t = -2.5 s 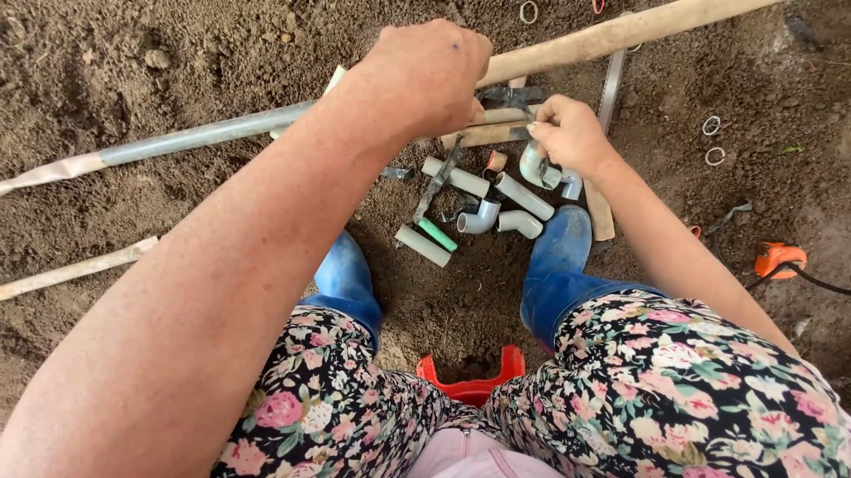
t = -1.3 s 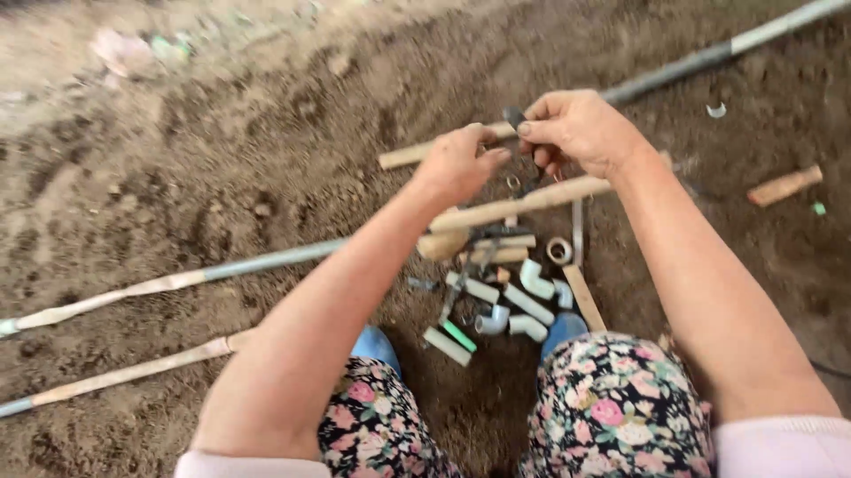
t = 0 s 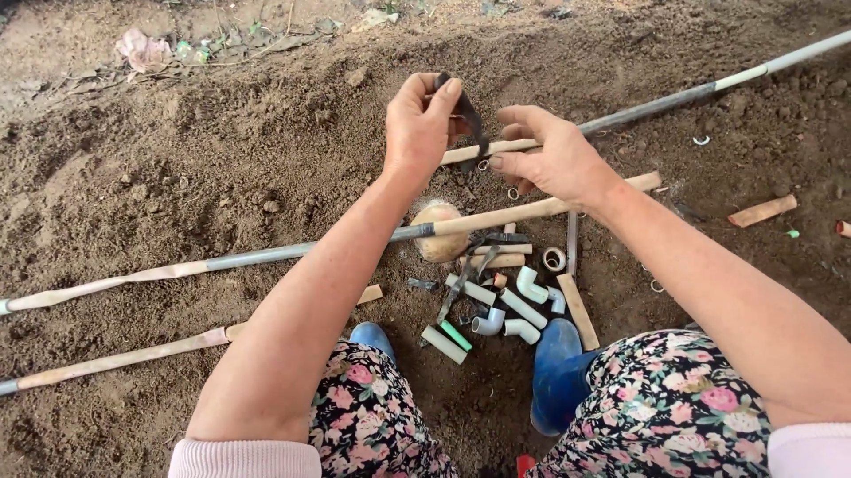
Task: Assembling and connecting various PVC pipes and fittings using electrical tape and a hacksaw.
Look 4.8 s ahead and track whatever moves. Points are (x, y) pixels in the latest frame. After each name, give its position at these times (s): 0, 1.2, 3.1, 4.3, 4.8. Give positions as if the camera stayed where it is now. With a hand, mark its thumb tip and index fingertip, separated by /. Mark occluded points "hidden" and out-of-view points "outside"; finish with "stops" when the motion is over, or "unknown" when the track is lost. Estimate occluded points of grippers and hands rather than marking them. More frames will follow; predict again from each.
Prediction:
black rubber strip: (469, 117) hidden (514, 189) (540, 167) (499, 184)
right hand: (490, 165)/(494, 114) (481, 192)/(504, 214) (576, 177)/(565, 185) (605, 155)/(596, 154) (575, 180)/(575, 184)

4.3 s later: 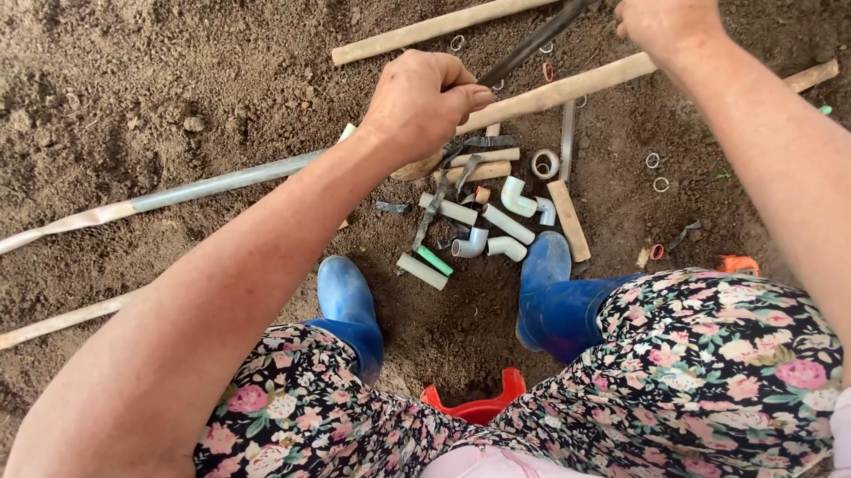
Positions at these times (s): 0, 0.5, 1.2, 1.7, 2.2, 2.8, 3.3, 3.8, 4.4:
long gray pipe with tan hose ends: (463, 123) (463, 123) (463, 123) (396, 105) (393, 119) (387, 123) (395, 131) (393, 119) (395, 122)
black rubber strip: (535, 42) (478, 72) (440, 180) (470, 174) stops
left hand: (487, 94)/(481, 104) (424, 91)/(413, 98) (387, 226)/(384, 220) (371, 184)/(359, 156) (400, 157)/(391, 135) (391, 155)/(386, 134) (404, 160)/(395, 136) (399, 150)/(395, 130) (400, 161)/(396, 112)
right hand: (623, 18)/(611, 17) (576, 59)/(575, 66) (476, 146)/(479, 141) (486, 203)/(494, 190) (494, 138)/(490, 110) (489, 126)/(495, 108) (499, 129)/(505, 113) (504, 68)/(503, 73) (554, 158)/(552, 154)

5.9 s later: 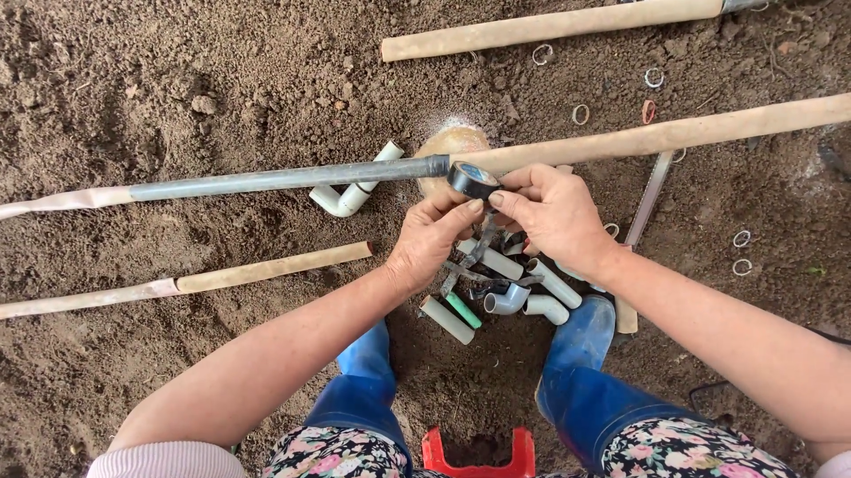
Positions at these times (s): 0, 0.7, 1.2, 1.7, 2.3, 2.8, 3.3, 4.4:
long gray pipe with tan hose ends: (436, 166) (436, 166) (436, 166) (436, 166) (436, 166) (437, 167) (412, 200) (423, 208)
roll of black electrical tape: (472, 181) (466, 237) (469, 249) (472, 243) (467, 241) (415, 225) (418, 230) (424, 239)
left hand: (483, 200)/(483, 204) (502, 248)/(482, 189) (494, 264)/(483, 243) (490, 253)/(484, 235) (465, 230)/(467, 229) (412, 221)/(418, 230) (416, 198)/(424, 206) (421, 212)/(430, 207)
right hand: (489, 192)/(501, 187) (493, 237)/(484, 239) (490, 244)/(494, 249) (492, 232)/(493, 238) (478, 233)/(472, 234) (448, 185)/(436, 152) (426, 218)/(418, 202) (433, 227)/(424, 202)

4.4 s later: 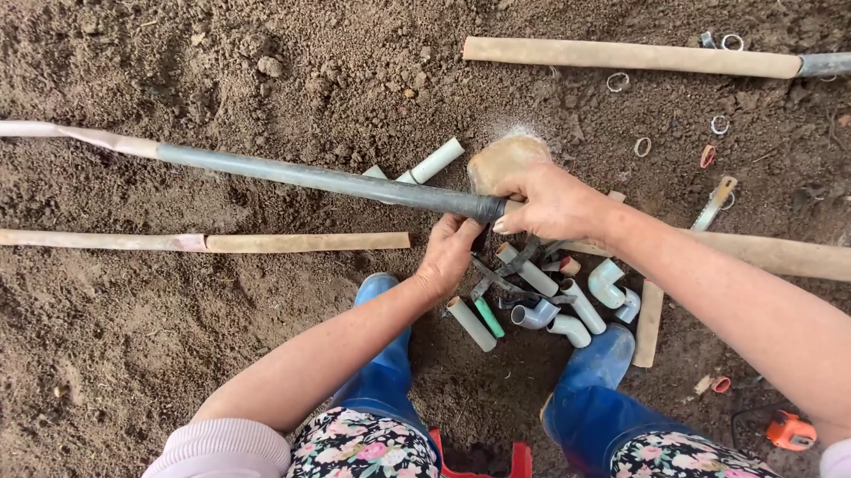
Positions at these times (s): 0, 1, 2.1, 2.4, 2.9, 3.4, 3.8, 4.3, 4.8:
long gray pipe with tan hose ends: (489, 208) (489, 197) (500, 203) (499, 199) (501, 203) (502, 202) (509, 182) (506, 194) (501, 203)
roll of black electrical tape: (477, 239) (477, 237) (523, 138) (513, 136) (468, 163) (476, 226) (502, 224) (499, 238) (490, 241)
left hand: (480, 211)/(488, 209) (484, 229)/(474, 248) (538, 153)/(524, 153) (531, 130)/(514, 139) (500, 145)/(484, 162) (506, 225)/(495, 209) (506, 235)/(490, 226) (505, 231)/(506, 232) (506, 228)/(497, 234)
right hand: (496, 228)/(488, 202) (498, 214)/(487, 192) (514, 219)/(515, 194) (518, 211)/(519, 189) (512, 216)/(520, 191) (504, 225)/(495, 186) (515, 202)/(504, 169) (502, 215)/(486, 190) (499, 224)/(504, 194)

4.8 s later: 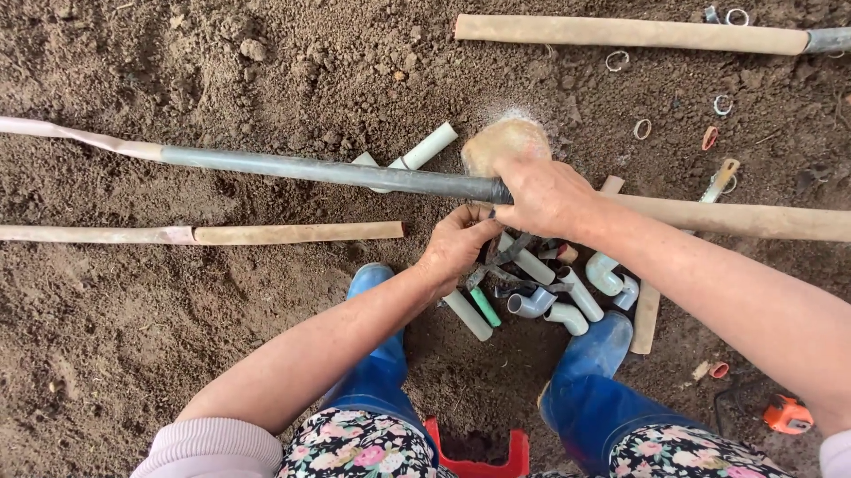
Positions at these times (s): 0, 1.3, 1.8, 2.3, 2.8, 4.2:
long gray pipe with tan hose ends: (497, 191) (523, 175) (512, 187) (496, 229) (502, 222) (538, 189)
roll of black electrical tape: (487, 231) (475, 272) (487, 247) (445, 227) (453, 287) (537, 280)
left hand: (503, 217)/(493, 223) (501, 251)/(498, 238) (498, 216)/(507, 209) (451, 199)/(467, 186) (455, 271)/(472, 267) (495, 260)/(497, 237)
right hand: (495, 213)/(501, 181) (522, 208)/(519, 172) (513, 204)/(518, 182) (521, 241)/(531, 213) (564, 243)/(567, 232) (533, 289)/(536, 230)

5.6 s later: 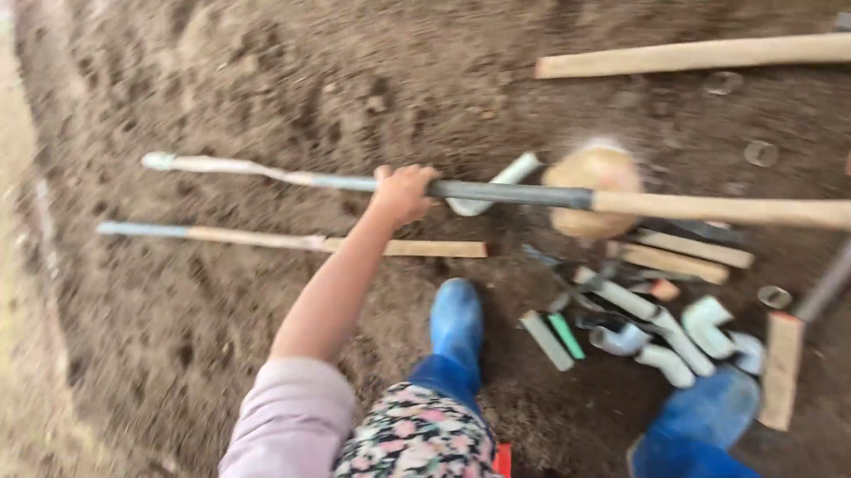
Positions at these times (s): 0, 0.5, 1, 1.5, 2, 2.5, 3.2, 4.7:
long gray pipe with tan hose ends: (574, 198) (501, 201) (390, 197) (421, 220) (419, 192) (385, 193) (386, 195) (393, 197)
hacksaw blade: (824, 285) (824, 285) (824, 285) (824, 285) (824, 285) (824, 285) (824, 285) (806, 260)
left hand: (429, 203)/(433, 178) (352, 195)/(354, 181) (258, 190)/(262, 177) (434, 237)/(441, 203) (424, 204)/(430, 183) (486, 221)/(484, 194) (473, 196)/(473, 195) (464, 272)/(465, 257)

